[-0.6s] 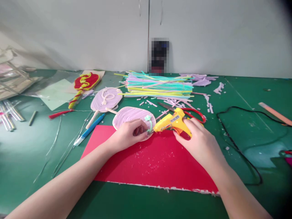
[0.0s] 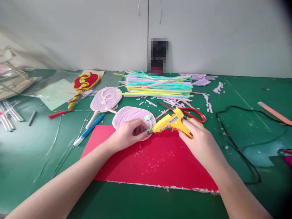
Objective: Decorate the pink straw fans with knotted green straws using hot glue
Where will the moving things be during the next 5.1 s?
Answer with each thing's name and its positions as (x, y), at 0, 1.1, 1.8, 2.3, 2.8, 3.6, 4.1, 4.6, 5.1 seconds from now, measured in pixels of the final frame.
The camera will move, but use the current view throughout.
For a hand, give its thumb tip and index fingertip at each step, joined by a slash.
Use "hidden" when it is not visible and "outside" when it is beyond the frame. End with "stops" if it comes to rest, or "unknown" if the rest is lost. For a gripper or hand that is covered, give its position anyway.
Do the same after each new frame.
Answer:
yellow hot glue gun: (173, 122) (174, 121) (180, 117) (180, 118) (181, 117) (201, 109) (205, 111) (209, 113) (209, 113)
right hand: (181, 130)/(178, 123) (183, 130)/(179, 122) (187, 127)/(183, 119) (186, 127)/(183, 119) (181, 127)/(184, 119) (199, 116)/(203, 114) unknown

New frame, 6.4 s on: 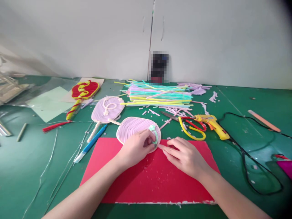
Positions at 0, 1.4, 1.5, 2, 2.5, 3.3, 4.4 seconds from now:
pink straw fan with green trim: (138, 130) (138, 131) (138, 131) (138, 131) (138, 131) (139, 133) (145, 139)
knotted green straw: (156, 134) (156, 135) (156, 135) (156, 136) (156, 135) (157, 136) (156, 154)
left hand: (153, 145)/(154, 143) (150, 142)/(153, 141) (150, 142)/(153, 141) (151, 142)/(152, 141) (151, 142)/(153, 140) (146, 132)/(148, 132) (129, 130)/(126, 126)
right hand: (167, 152)/(159, 145) (167, 152)/(159, 146) (167, 152)/(159, 146) (167, 152)/(159, 146) (168, 152)/(159, 144) (184, 136)/(179, 131) (216, 125)/(215, 126)

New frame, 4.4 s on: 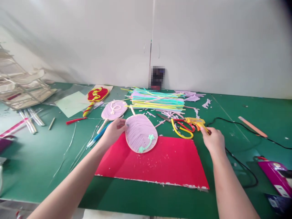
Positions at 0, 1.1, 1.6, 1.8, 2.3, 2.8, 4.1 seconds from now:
yellow hot glue gun: (198, 123) (197, 124) (200, 117) (179, 125) (174, 130) stops
left hand: (128, 125)/(127, 123) (141, 149)/(143, 148) (142, 148)/(151, 139) (141, 149)/(152, 137) stops
right hand: (202, 126)/(204, 129) (198, 128)/(202, 129) (197, 125)/(203, 122) (180, 134)/(186, 126) (177, 139)/(177, 130) (179, 139)/(177, 131) (179, 141)/(177, 130)

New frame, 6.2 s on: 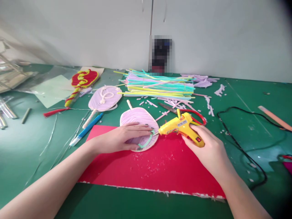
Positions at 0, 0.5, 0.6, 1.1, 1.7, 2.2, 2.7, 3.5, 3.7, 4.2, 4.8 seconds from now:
yellow hot glue gun: (181, 124) (181, 125) (181, 125) (182, 124) (181, 124) (182, 125) (186, 123) (181, 131) (181, 130) (184, 130) (189, 131)
right hand: (187, 137)/(187, 128) (187, 136)/(186, 127) (188, 136)/(187, 127) (189, 136)/(188, 127) (187, 137)/(187, 128) (188, 136)/(188, 129) (189, 135)/(193, 127) (183, 140)/(191, 121) (184, 141)/(196, 125) (187, 140)/(199, 123) (192, 140)/(201, 121)

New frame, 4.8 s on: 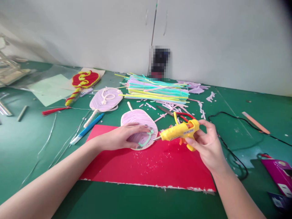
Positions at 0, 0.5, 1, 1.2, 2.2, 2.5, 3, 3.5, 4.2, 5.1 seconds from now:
yellow hot glue gun: (185, 131) (185, 130) (178, 141) (176, 141) (170, 148) (169, 147) (169, 148) (169, 149) (178, 142) (178, 127)
right hand: (187, 138)/(195, 123) (191, 135)/(195, 122) (185, 130)/(183, 128) (183, 133)/(181, 129) (169, 136)/(176, 140) (170, 136)/(175, 145) (171, 134)/(175, 138) (171, 134)/(174, 136) (184, 148)/(184, 135) (179, 140)/(183, 130)

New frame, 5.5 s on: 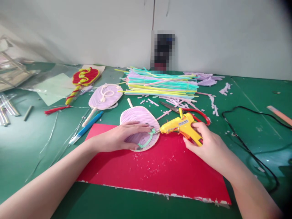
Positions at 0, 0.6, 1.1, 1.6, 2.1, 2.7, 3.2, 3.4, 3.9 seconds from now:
yellow hot glue gun: (182, 125) (182, 125) (183, 125) (184, 124) (185, 124) (192, 120) (193, 119) (194, 118) (192, 121)
left hand: (139, 148)/(150, 129) (139, 149)/(150, 130) (139, 149)/(150, 130) (139, 148)/(151, 131) (139, 149)/(151, 132) (140, 149)/(153, 133) (141, 148)/(153, 136) (140, 146)/(153, 136) (140, 143)/(153, 130)
right hand: (185, 139)/(189, 129) (187, 138)/(188, 131) (189, 138)/(189, 130) (190, 138)/(190, 129) (189, 138)/(192, 128) (192, 133)/(197, 126) (195, 130)/(199, 126) stops

